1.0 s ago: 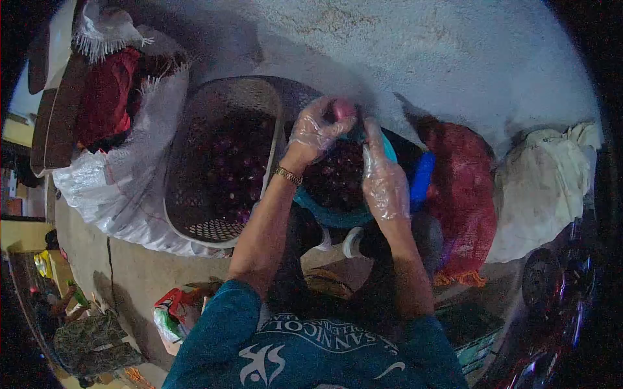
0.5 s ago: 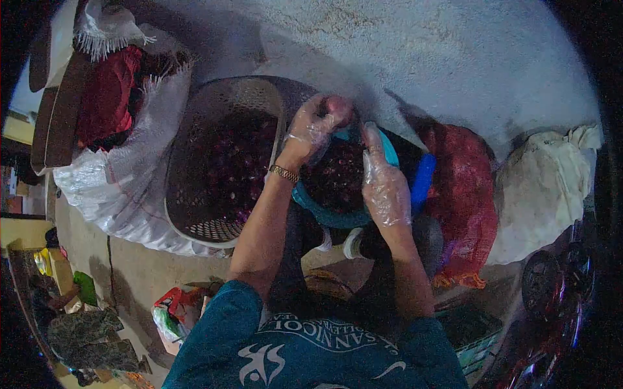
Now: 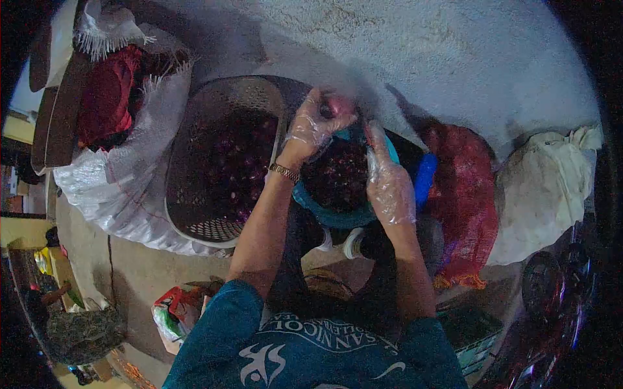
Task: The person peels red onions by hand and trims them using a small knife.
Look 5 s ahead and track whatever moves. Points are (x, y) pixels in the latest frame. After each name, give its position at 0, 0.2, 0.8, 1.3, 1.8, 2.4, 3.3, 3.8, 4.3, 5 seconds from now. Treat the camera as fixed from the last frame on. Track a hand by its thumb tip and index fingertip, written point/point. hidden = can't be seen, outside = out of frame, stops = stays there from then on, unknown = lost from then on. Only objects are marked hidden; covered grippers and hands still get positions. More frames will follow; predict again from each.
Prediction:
red onion: (338, 106) (338, 107) (340, 109) (342, 110) (345, 113) (336, 104) (344, 108) (348, 110) (351, 107) (340, 104)
small red utility knife: (366, 126) (368, 129) (364, 127) hidden hidden (387, 122) (383, 102) (386, 104) (386, 108) (378, 126)
left hand: (355, 119)/(339, 92) (353, 118)/(340, 98) (356, 119)/(341, 101) (357, 123)/(344, 102) (358, 125)/(342, 104) (341, 98)/(345, 97) (338, 94)/(358, 104) (360, 116)/(351, 101) (362, 129)/(352, 92) (355, 120)/(342, 96)
right hand: (373, 160)/(379, 126) (375, 160)/(382, 127) (371, 158)/(375, 126) (370, 159)/(374, 123) (370, 159)/(375, 127) (391, 152)/(388, 138) (368, 119)/(370, 118) (371, 119)/(371, 120) (376, 119)/(372, 122) (382, 140)/(383, 123)

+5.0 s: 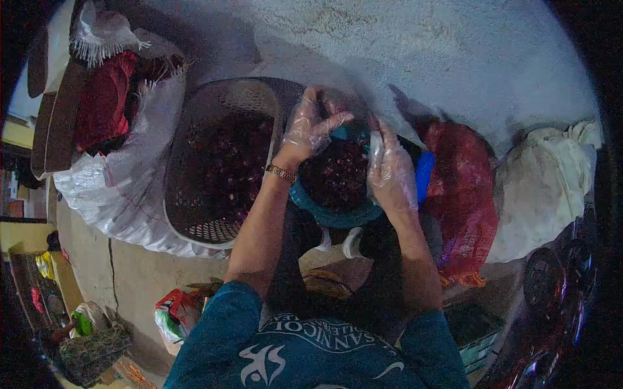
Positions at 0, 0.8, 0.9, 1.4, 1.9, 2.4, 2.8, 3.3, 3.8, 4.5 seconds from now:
red onion: (334, 103) (336, 104) (336, 103) (336, 103) (335, 106) (325, 105) (332, 107) (331, 101) (339, 93) (353, 110)
small red utility knife: (373, 124) (364, 123) (362, 122) (361, 123) (386, 113) (385, 116) (378, 100) (373, 95) (377, 94) (378, 112)
left hand: (350, 119)/(337, 95) (353, 116)/(339, 99) (351, 115)/(338, 98) (351, 116)/(339, 96) (341, 100)/(338, 95) (304, 88)/(326, 92) (318, 86)/(332, 93) (317, 85)/(332, 83) (317, 77)/(341, 78) (342, 89)/(360, 94)
right hand: (376, 138)/(378, 121) (364, 137)/(371, 120) (363, 135)/(369, 119) (364, 140)/(369, 122) (388, 126)/(375, 124) (390, 117)/(377, 116) (387, 114)/(376, 124) (384, 105)/(373, 115) (386, 104)/(375, 113) (355, 130)/(383, 118)

